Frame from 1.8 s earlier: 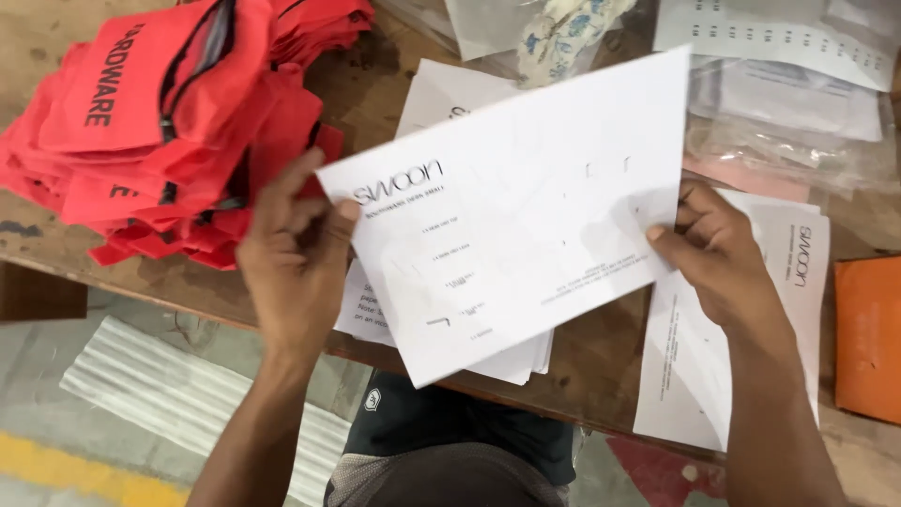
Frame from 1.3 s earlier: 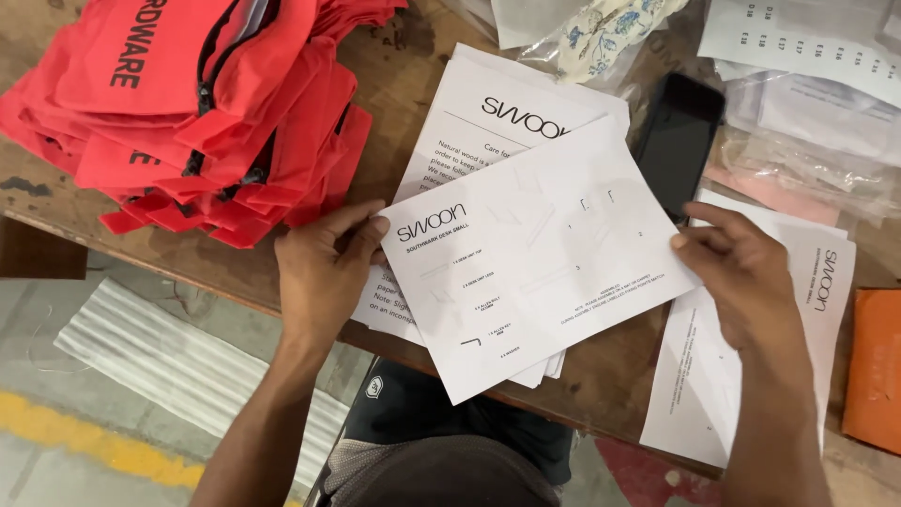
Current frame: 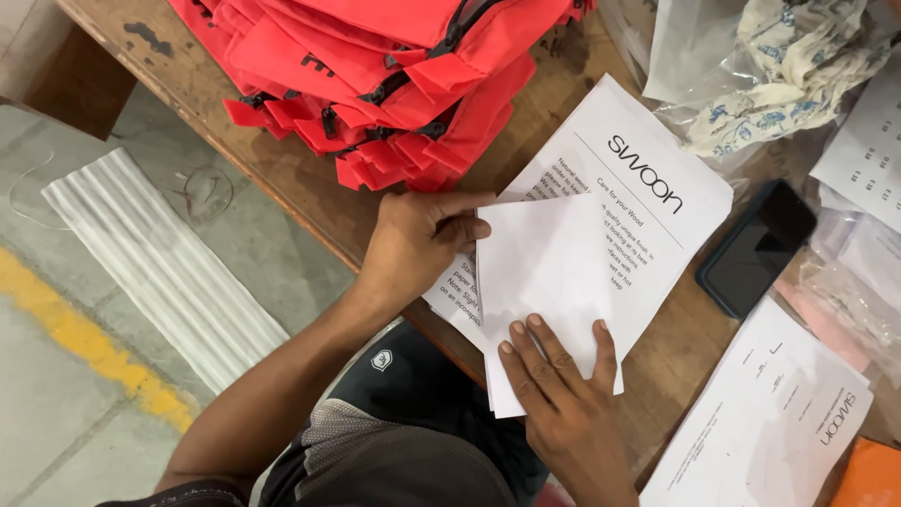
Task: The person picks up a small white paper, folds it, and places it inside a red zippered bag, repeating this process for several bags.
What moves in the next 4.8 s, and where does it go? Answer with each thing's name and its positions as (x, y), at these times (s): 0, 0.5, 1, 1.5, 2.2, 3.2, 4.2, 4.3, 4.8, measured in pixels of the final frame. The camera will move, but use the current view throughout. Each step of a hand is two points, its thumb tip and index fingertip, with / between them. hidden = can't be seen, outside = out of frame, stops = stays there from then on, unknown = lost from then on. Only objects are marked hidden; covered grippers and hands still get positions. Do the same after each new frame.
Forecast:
white printed instruction paper: (546, 299) (545, 298) (549, 295) (553, 297) (559, 292) (579, 215) (576, 214) (577, 212) (584, 215)
left hand: (473, 225)/(488, 192) (477, 224)/(488, 187) (481, 214)/(488, 197) (479, 215)/(484, 196) (483, 211)/(487, 195) (560, 336)/(573, 296) (550, 315)/(555, 302) (552, 314)/(557, 298) (573, 319)/(580, 285)
right hand: (538, 375)/(504, 347) (538, 375)/(495, 345) (519, 437)/(533, 341) (543, 262)/(575, 205) (595, 424)/(608, 386) (636, 286)/(646, 240) (587, 299)/(576, 254) (589, 300)/(575, 252) (621, 284)/(646, 237)

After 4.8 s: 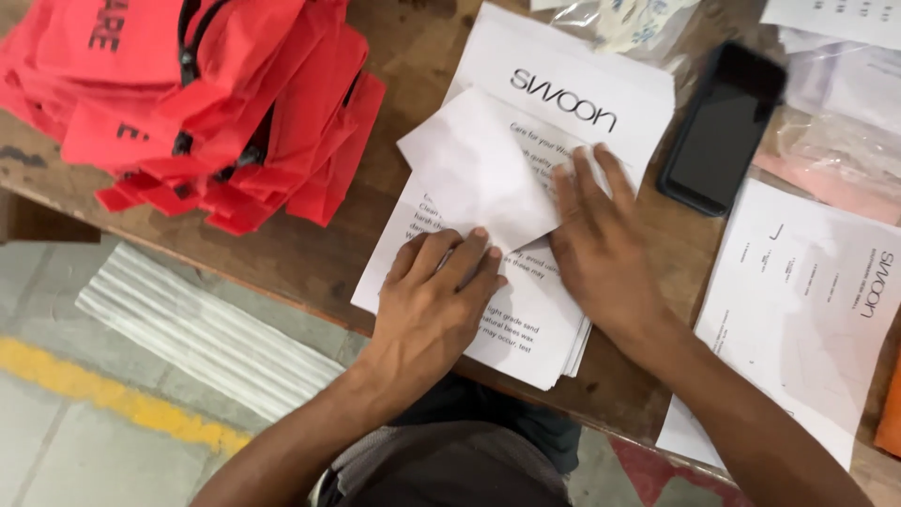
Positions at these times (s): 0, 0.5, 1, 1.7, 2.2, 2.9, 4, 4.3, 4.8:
white printed instruction paper: (481, 172) (484, 169) (477, 164) (475, 170) (478, 167) (502, 212) (494, 247) (491, 253) (495, 296)
red zippered HARDWARE pouch: hidden hidden hidden hidden outside outside outside outside (463, 54)
left hand: (500, 287)/(495, 250) (490, 261)/(542, 205) (492, 248)/(549, 182) (515, 240)/(501, 163) (511, 231)/(481, 196) (459, 204)/(473, 171) (428, 243)/(443, 212) (426, 241)/(440, 212) (428, 258)/(449, 236)
right hand: (558, 227)/(561, 170) (572, 270)/(562, 242) (585, 259)/(573, 219) (550, 202)/(520, 137) (581, 251)/(556, 196) (546, 220)/(545, 212) outside outside (517, 169)/(494, 139)

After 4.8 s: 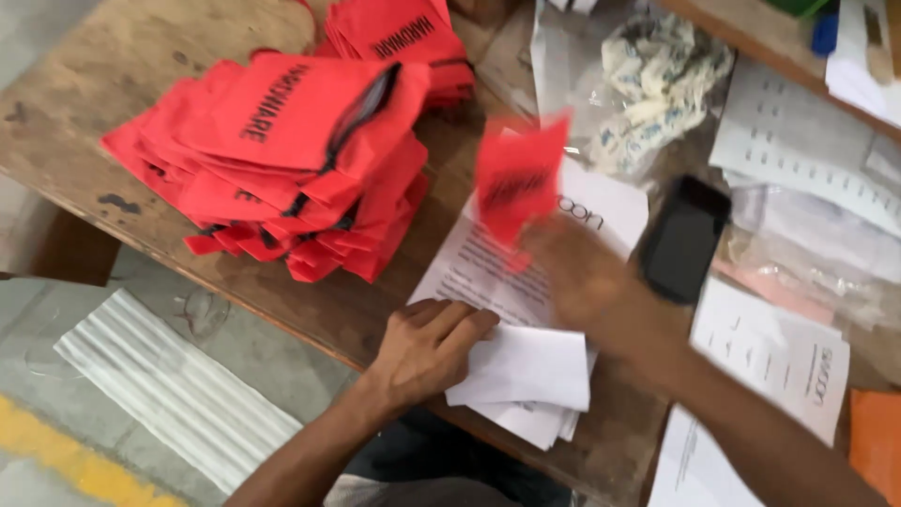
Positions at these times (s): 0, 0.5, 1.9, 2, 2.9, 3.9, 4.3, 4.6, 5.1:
white printed instruction paper: (518, 369) (669, 342) (619, 289) (617, 290) (613, 374) (565, 397) (578, 387) (584, 374) (592, 393)
red zippered HARDWARE pouch: (518, 183) (532, 243) (537, 287) (527, 289) (509, 284) (507, 275) (527, 277) (532, 270) (535, 311)
left hand: (461, 331)/(483, 314) (574, 309)/(605, 270) (560, 377)/(558, 356) (576, 369)/(554, 341) (559, 331)/(556, 323) (585, 314)/(590, 300) (545, 357)/(579, 327) (545, 356)/(577, 327) (575, 396)/(603, 370)
right hand: (542, 265)/(527, 240) (659, 337)/(733, 275) (623, 300)/(609, 303) (612, 307)/(601, 307) (614, 414)/(623, 382) (566, 430)/(557, 396) (577, 412)/(575, 382) (592, 419)/(617, 365) (600, 417)/(597, 407)

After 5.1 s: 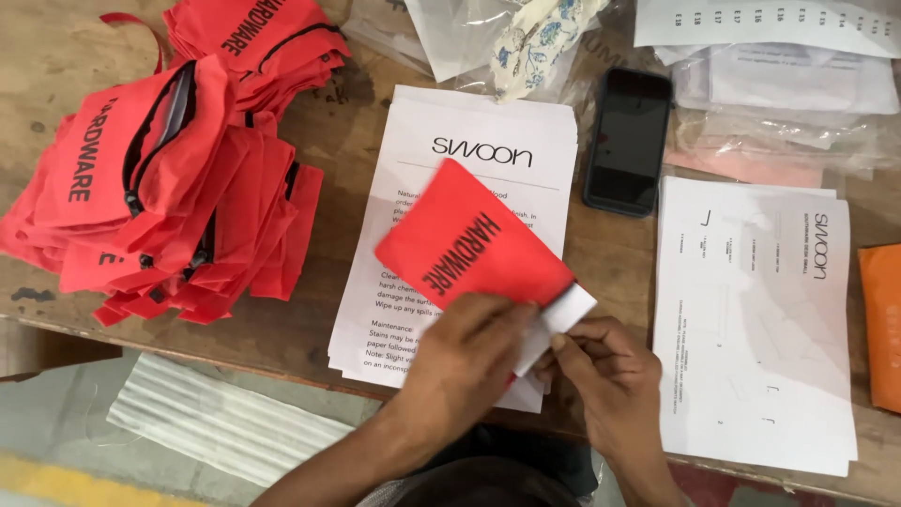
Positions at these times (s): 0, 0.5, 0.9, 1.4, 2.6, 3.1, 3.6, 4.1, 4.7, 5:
red zippered HARDWARE pouch: (476, 256) (484, 258) (506, 243) outside (201, 108) hidden hidden hidden hidden hidden
white Swoon assembly diagram sheet: (753, 324) (753, 324) (753, 324) (753, 324) (753, 324) (753, 324) (753, 324) (753, 324) (753, 324) (739, 282)
white Swoon wood care sheet: (453, 246) (453, 246) (453, 246) (453, 246) (453, 246) (451, 211) (466, 216) (444, 232) (426, 228) (425, 224)
left hand: (512, 336)/(526, 303) (518, 335)/(531, 303) (496, 340)/(514, 305) (446, 340)/(446, 312) (476, 417)/(484, 378) (479, 368)/(473, 352) (537, 342)/(523, 315) (539, 407)/(510, 347) (497, 359)/(474, 354) (495, 357)/(474, 356)
right hand: (564, 343)/(561, 334) (540, 329)/(535, 312) (546, 314)/(605, 262) (348, 62)/(342, 20) (600, 277)/(595, 261) (545, 342)/(569, 284) (533, 354)/(554, 287) (527, 358)/(522, 319) (657, 307)/(707, 284) (684, 304)/(698, 291)

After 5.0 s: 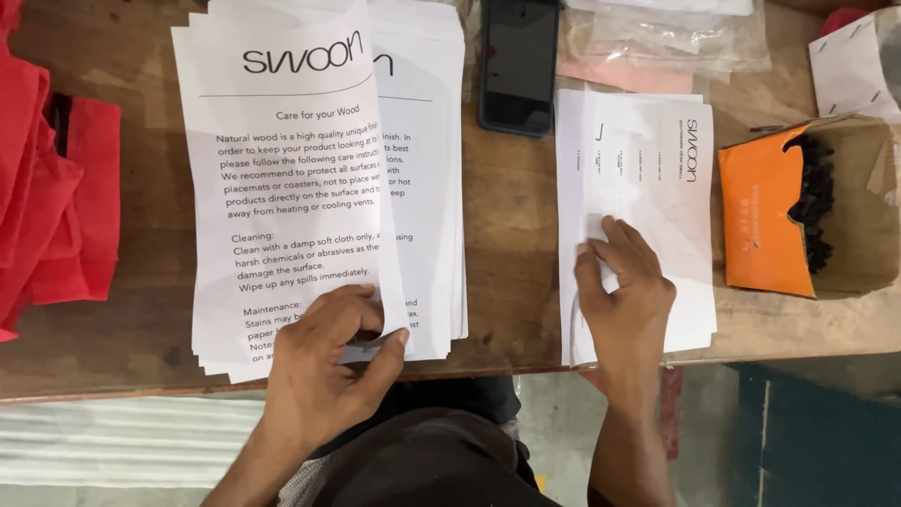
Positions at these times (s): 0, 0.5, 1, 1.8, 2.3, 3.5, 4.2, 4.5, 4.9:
white Swoon assembly diagram sheet: (641, 225) (647, 219) (632, 222) (645, 220) (645, 220) (637, 222) (662, 125) (352, 149) (338, 154)
white Swoon wood care sheet: (293, 186) (293, 184) (291, 185) (295, 180) (290, 175) (291, 177) (311, 207) (268, 237) (245, 233)
left hand: (400, 334)/(375, 338) (400, 329)/(375, 333) (400, 328)/(375, 327) (396, 326)/(375, 327) (399, 320)/(375, 325) (401, 319)/(375, 323) (405, 341)/(414, 320) (406, 381)/(416, 341) (382, 354)/(388, 340)
right hand: (580, 249)/(591, 235) (619, 254)/(620, 254) (556, 258)/(583, 245) (690, 449)/(679, 343) (555, 359)/(598, 299) (602, 341)/(608, 319) (553, 221)/(579, 221) (197, 186)/(241, 193) (183, 219)/(203, 224)

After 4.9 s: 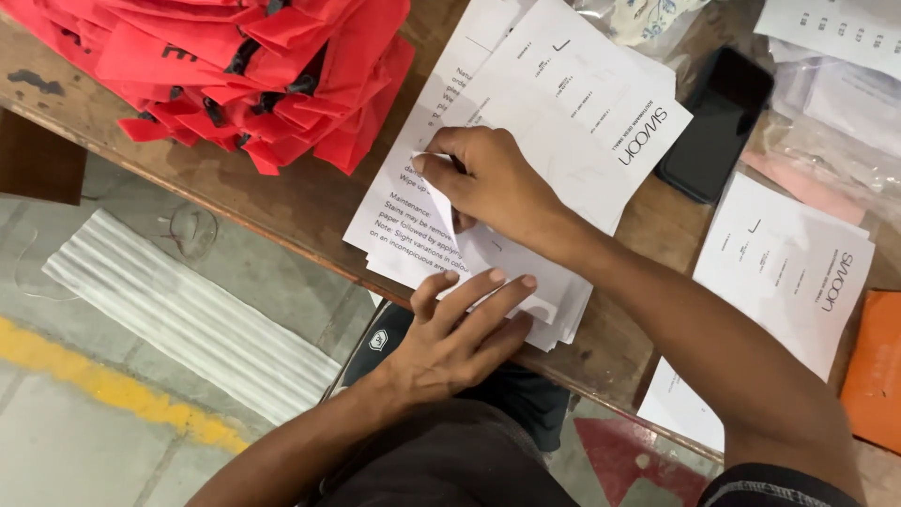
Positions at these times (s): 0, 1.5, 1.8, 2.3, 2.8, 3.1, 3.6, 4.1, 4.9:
white Swoon assembly diagram sheet: (563, 155) (664, 146) (664, 135) (625, 217) (643, 185) (672, 178) (599, 224) (613, 234) (507, 247)
white Swoon wood care sheet: (450, 190) (648, 148) (644, 139) (614, 218) (631, 187) hidden hidden hidden hidden
left hand: (508, 330)/(519, 320) (512, 154)/(485, 112) (497, 156)/(466, 130) (492, 173)/(454, 119) (483, 150)/(454, 132) (468, 126)/(425, 69) (447, 195)/(449, 173) (443, 194)/(442, 171) (428, 210)/(425, 168)
right hand: (417, 162)/(419, 173) (775, 202)/(793, 176) (729, 205)/(744, 184) (734, 194)/(769, 143) (715, 213)/(766, 149) (798, 185)/(807, 157) (722, 202)/(717, 174) (719, 258)/(712, 233) (575, 324)/(527, 296)

